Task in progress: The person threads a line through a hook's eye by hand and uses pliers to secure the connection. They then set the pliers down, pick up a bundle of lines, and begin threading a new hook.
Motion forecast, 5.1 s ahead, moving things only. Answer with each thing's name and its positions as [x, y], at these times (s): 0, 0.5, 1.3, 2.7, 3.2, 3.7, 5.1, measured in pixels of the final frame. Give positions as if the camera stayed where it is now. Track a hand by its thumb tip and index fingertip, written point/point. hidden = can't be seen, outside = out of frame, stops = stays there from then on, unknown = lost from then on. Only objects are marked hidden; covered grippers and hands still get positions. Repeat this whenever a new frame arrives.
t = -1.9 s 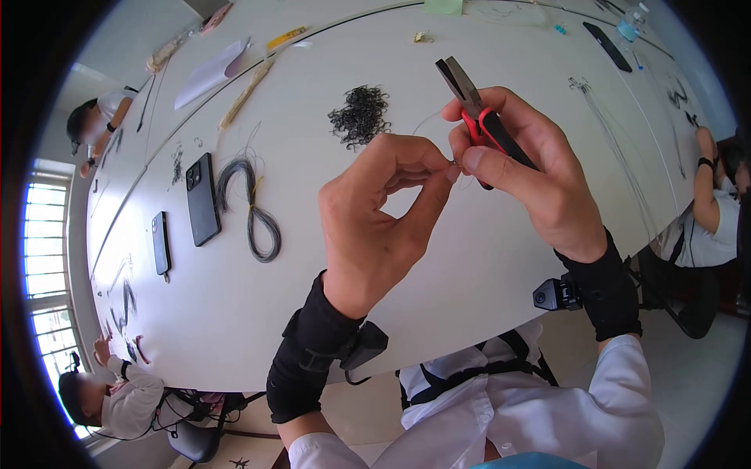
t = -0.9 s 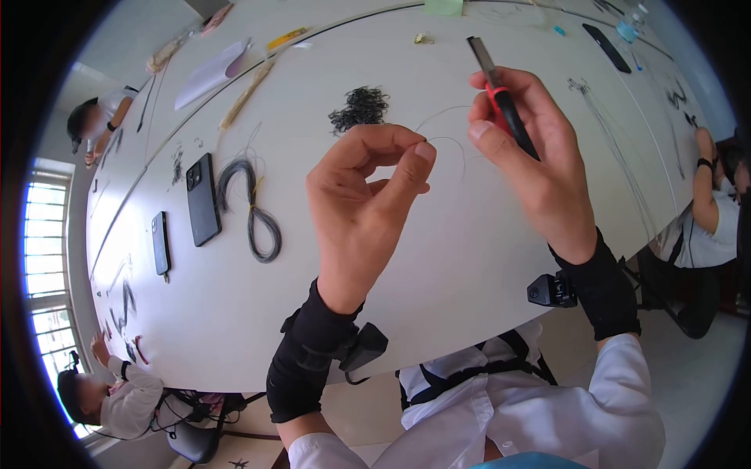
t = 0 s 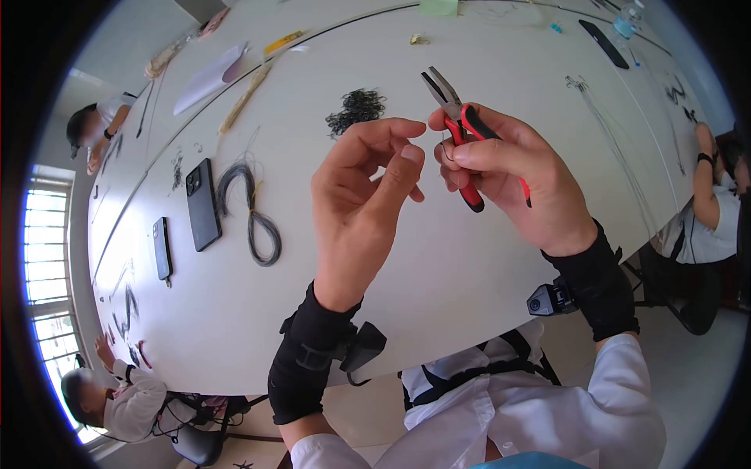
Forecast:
red and black pliers: [464, 127] [461, 142] [454, 168] [448, 174] [476, 126] stops
small black fishing hook: [447, 154] [458, 174] [403, 131] [399, 134] [425, 144] [450, 155] [443, 158]
thin fishing line: [432, 135] [474, 107] [461, 108] [458, 108] [433, 116] [429, 118] [427, 121]
left hand: [416, 154]/[421, 135] [436, 178]/[448, 163] [388, 152]/[386, 140] [388, 153]/[385, 143] [402, 156]/[406, 146] [418, 162]/[415, 150] [433, 166]/[437, 159]
right hand: [463, 146]/[432, 129] [469, 159]/[447, 164] [456, 179]/[448, 173] [443, 185]/[441, 184] [470, 133]/[444, 131] [471, 154]/[441, 131] [472, 156]/[438, 126]

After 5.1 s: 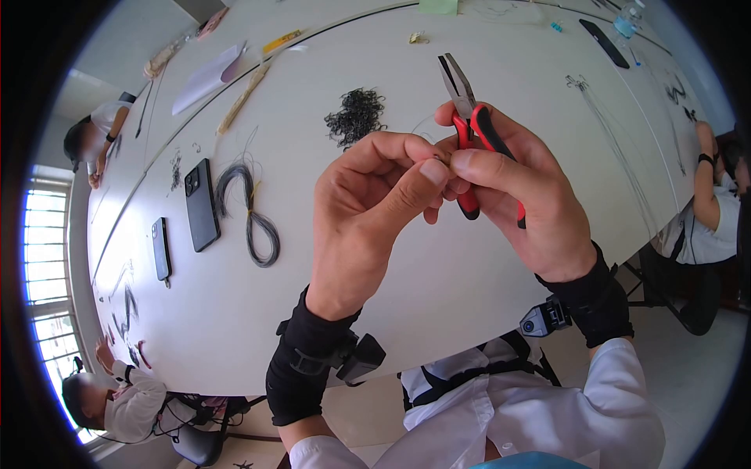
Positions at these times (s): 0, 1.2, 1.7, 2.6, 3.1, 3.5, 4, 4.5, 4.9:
red and black pliers: [473, 124] [478, 123] [457, 167] [442, 220] [454, 218] stops
small black fishing hook: [441, 158] [441, 150] [409, 137] [407, 142] hidden hidden hidden hidden hidden
thin fishing line: [425, 121] [428, 115] [456, 107] [459, 108] [472, 133] [612, 136] [669, 129] [657, 130] hidden
left hand: [430, 166]/[435, 159] [423, 152]/[427, 148] [403, 150]/[396, 143] [397, 153]/[394, 147] [409, 171]/[407, 167] [428, 178]/[428, 169] [431, 180]/[430, 170] [427, 179]/[426, 170] [245, 202]/[252, 194]
right hand: [470, 156]/[436, 125] [462, 155]/[450, 108] [460, 180]/[445, 167] [451, 234]/[443, 205] [546, 147]/[531, 164] unknown

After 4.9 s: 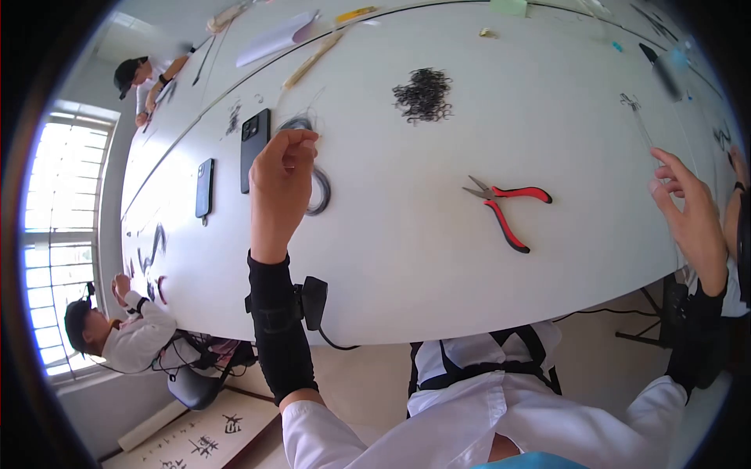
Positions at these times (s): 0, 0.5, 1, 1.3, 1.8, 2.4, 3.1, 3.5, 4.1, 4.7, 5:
thin fishing line: hidden hidden hidden [312, 201] [437, 313] [488, 278] [492, 255] [476, 262] [485, 263] stops
left hand: [308, 147]/[315, 142] [294, 195]/[306, 185] [301, 178]/[309, 171] [303, 176]/[307, 167] [292, 175]/[300, 162] [448, 169]/[467, 182] [480, 179]/[480, 186] [398, 105]/[405, 94] [416, 102]/[412, 98] [422, 105]/[421, 101] [419, 102]/[424, 96]
right hand: [655, 185]/[657, 152] [351, 209]/[353, 202] [324, 204]/[328, 203] [332, 232]/[333, 228] [478, 270]/[482, 266] [487, 194]/[495, 189] [475, 154]/[473, 159] [500, 127]/[494, 142] [495, 137]/[492, 148] [490, 137]/[485, 150] [487, 135]/[482, 148]

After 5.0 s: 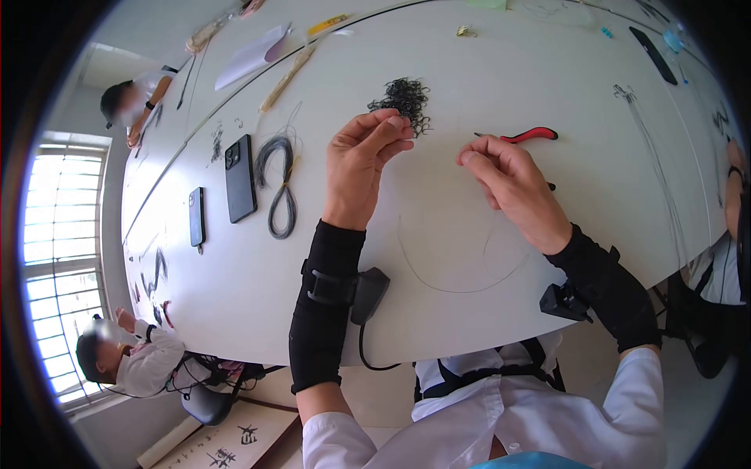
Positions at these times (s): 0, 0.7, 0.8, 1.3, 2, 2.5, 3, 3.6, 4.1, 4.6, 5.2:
small black fishing hook: [404, 120] [422, 121] [422, 121] [423, 122] [425, 123] [427, 128] [428, 124] [408, 120] [425, 121] [448, 132] [447, 138]
left hand: [392, 122]/[397, 115] [402, 125]/[413, 120] [405, 126]/[414, 121] [407, 127]/[413, 119] [422, 132]/[428, 132] [415, 131]/[427, 123] [421, 132]/[426, 131] [398, 128]/[398, 119] [426, 135]/[428, 132] [441, 137]/[446, 138] [448, 144]/[441, 141]
right hand: [466, 155]/[462, 168] [434, 123]/[431, 135] [435, 122]/[431, 137] [436, 125]/[437, 133] [439, 130]/[448, 128] [440, 137]/[451, 134] [443, 136]/[458, 132] [450, 130]/[462, 131] [449, 130]/[458, 135] [458, 125]/[458, 132] [455, 132]/[453, 141]

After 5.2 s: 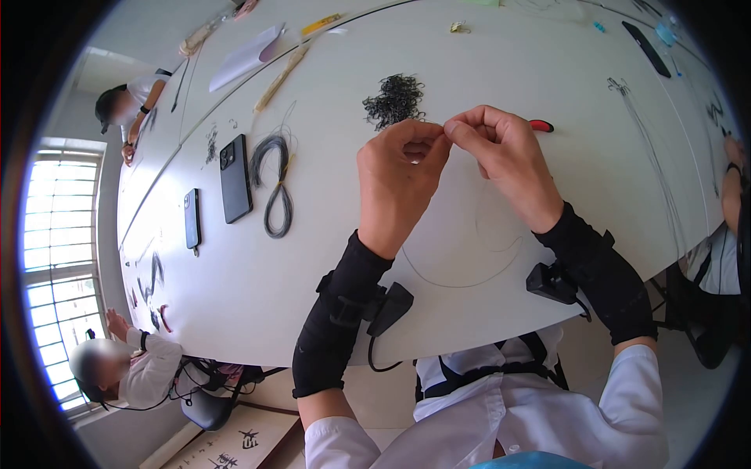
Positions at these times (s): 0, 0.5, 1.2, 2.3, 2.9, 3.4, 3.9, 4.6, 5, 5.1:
left hand: [446, 137]/[438, 134] [443, 134]/[443, 137] [432, 126]/[439, 126] [455, 141]/[449, 150] [454, 145]/[452, 149] [454, 140]/[449, 150] [454, 142]/[449, 148] [439, 135]/[442, 140] stops
right hand: [452, 125]/[450, 134] [455, 123]/[449, 130] [455, 125]/[449, 135] [455, 130]/[454, 130] [459, 123]/[448, 129] [457, 124]/[448, 128] [460, 130]/[457, 137] [451, 139]/[448, 139] [447, 155]/[448, 159] [447, 157]/[449, 162]

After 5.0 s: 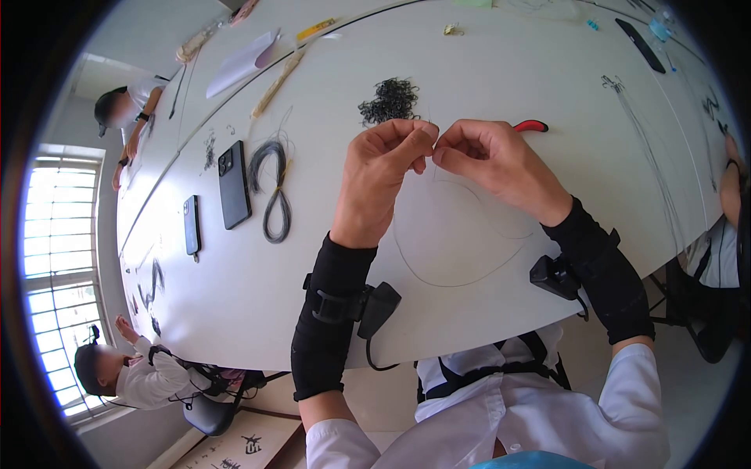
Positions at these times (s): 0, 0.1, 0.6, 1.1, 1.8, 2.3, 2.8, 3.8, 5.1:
thin fishing line: [465, 284] [464, 284] [465, 286] [452, 170] [476, 219] [473, 211] [476, 213] [475, 213] [476, 220]
small black fishing hook: [435, 130] [436, 129] [436, 125] [310, 234] [470, 204] [457, 187] stops
left hand: [429, 137]/[431, 143] [430, 138]/[432, 142] [429, 130]/[435, 132] [309, 226]/[307, 230] [450, 215]/[454, 205] [443, 195]/[441, 186] [450, 194]/[444, 186] [451, 191]/[445, 191] [445, 197]/[444, 189]
right hand: [440, 156]/[442, 161] [440, 159]/[443, 163] [443, 146]/[443, 153] [625, 74]/[598, 55] [499, 195]/[474, 172] [479, 168]/[475, 172] [469, 187]/[473, 186] [474, 185]/[475, 178] [477, 183]/[483, 178]

